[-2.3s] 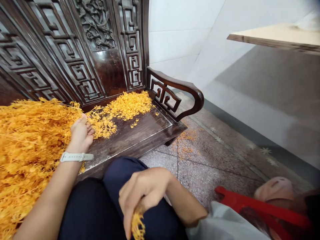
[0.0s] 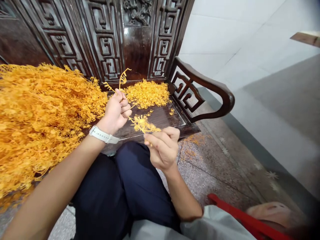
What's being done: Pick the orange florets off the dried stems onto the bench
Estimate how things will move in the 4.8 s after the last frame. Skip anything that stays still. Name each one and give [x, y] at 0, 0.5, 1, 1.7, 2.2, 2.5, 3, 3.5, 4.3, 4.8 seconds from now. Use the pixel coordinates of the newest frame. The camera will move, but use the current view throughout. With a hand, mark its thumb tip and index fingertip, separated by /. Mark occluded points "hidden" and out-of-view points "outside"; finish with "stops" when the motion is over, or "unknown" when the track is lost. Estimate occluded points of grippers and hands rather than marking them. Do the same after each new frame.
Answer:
orange branching floret stem: [126, 107] [110, 95] [121, 98] [136, 123] [146, 130] [119, 116] [134, 124] [130, 132] [129, 127] [122, 117]
left hand: [124, 81]/[124, 97] [101, 78]/[104, 96] [117, 79]/[120, 95] [146, 121]/[141, 120] [150, 125]/[149, 128] [128, 104]/[123, 110] [143, 119]/[131, 124] [137, 127]/[127, 129] [140, 112]/[138, 116] [123, 102]/[121, 107]

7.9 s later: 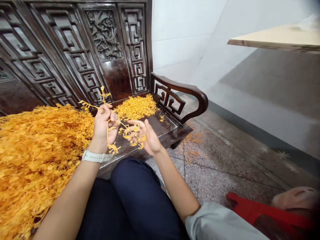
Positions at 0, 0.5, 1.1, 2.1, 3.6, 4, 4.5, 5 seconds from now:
orange branching floret stem: [118, 124] [111, 126] [113, 127] [100, 126] [116, 118] [119, 125] [112, 126] [112, 127]
left hand: [111, 102]/[110, 109] [106, 110]/[105, 113] [108, 117]/[105, 115] [96, 119]/[92, 119] [116, 109]/[117, 108] [115, 115]/[116, 114] [114, 121]/[110, 120] unknown
right hand: [142, 119]/[129, 123] [134, 125]/[137, 129] [139, 131]/[141, 137] outside [133, 120]/[133, 123] [140, 126]/[137, 130] [121, 212]/[123, 212] [145, 87]/[139, 82]

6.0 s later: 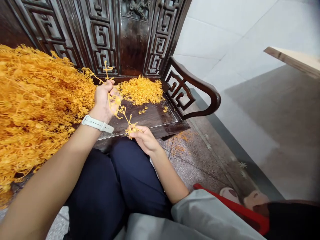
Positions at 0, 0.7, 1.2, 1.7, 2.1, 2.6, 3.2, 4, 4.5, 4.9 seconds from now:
orange branching floret stem: [116, 101] [111, 96] [117, 99] [118, 98] [122, 101] [105, 86] [114, 95] [114, 101] [127, 105] [139, 101]
small orange floret: [131, 131] [172, 70] hidden hidden hidden hidden hidden hidden hidden hidden
left hand: [117, 80]/[115, 84] [109, 84]/[109, 84] [111, 83]/[111, 85] [112, 84]/[112, 85] [110, 86]/[111, 86] [93, 86]/[90, 84] [103, 84]/[104, 83] [103, 82]/[105, 82] [129, 84]/[133, 88] [122, 78]/[125, 86]
right hand: [131, 133]/[133, 133] [176, 96]/[156, 111] [164, 107]/[159, 108] [165, 102]/[162, 102] [145, 114]/[141, 117] outside/[186, 234] [149, 103]/[144, 106] [184, 96]/[166, 106] [137, 119]/[141, 109] [158, 119]/[154, 123]

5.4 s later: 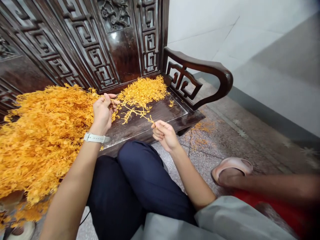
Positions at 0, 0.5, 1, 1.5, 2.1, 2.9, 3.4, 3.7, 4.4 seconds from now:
orange branching floret stem: [134, 112] [158, 111] [317, 88] hidden hidden hidden hidden hidden hidden
orange branching floret stem: hidden hidden hidden hidden hidden hidden [110, 108] [111, 109] [109, 118]
left hand: [108, 89]/[114, 97] [132, 102]/[130, 101] [144, 127]/[144, 125] [127, 128]/[125, 128] [125, 116]/[128, 109] [104, 101]/[106, 100] [105, 102]/[108, 102] [108, 110]/[109, 107] [108, 118]/[100, 106]
right hand: [156, 123]/[154, 127] [192, 121]/[190, 120] [267, 116]/[265, 114] [179, 143]/[178, 142] [144, 117]/[143, 110] [148, 116]/[145, 112] [109, 110]/[111, 102] [118, 114]/[117, 110] [125, 123]/[123, 120]

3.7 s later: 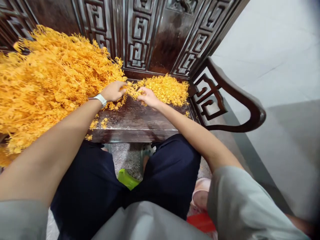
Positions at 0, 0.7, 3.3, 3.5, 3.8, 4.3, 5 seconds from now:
orange branching floret stem: [131, 91] [132, 100] [228, 136] [197, 120] [172, 117] [163, 114] [155, 116]
left hand: [127, 90]/[128, 87] [122, 99]/[118, 81] unknown
right hand: [136, 99]/[137, 95] [144, 112]/[145, 109] outside [265, 98]/[255, 98] [216, 103]/[211, 110] [198, 111]/[196, 115] [208, 135]/[207, 134]

